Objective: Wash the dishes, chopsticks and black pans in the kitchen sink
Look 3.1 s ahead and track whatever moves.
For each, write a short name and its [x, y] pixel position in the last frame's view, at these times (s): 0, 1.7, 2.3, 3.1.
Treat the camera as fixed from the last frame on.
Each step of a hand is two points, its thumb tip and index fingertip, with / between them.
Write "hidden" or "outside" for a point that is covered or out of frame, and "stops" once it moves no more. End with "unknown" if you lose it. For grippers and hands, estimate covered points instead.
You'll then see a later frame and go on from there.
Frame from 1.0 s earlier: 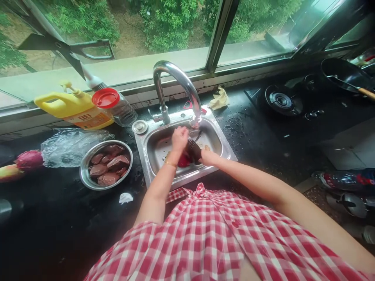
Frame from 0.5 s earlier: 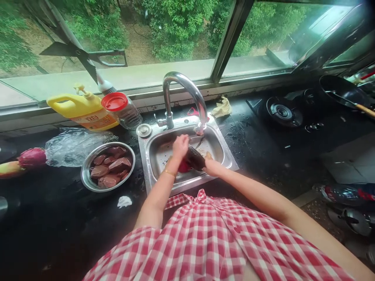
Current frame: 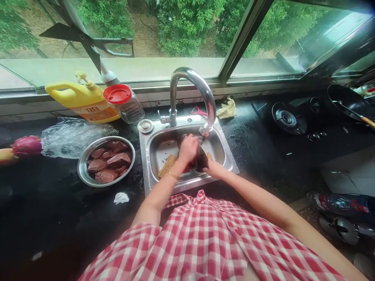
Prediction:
black frying pan: [196, 153] [197, 150] [197, 153] [208, 142]
left hand: [195, 143]/[197, 143] [203, 152]/[204, 151] [208, 148]/[209, 143] [201, 152]/[198, 144]

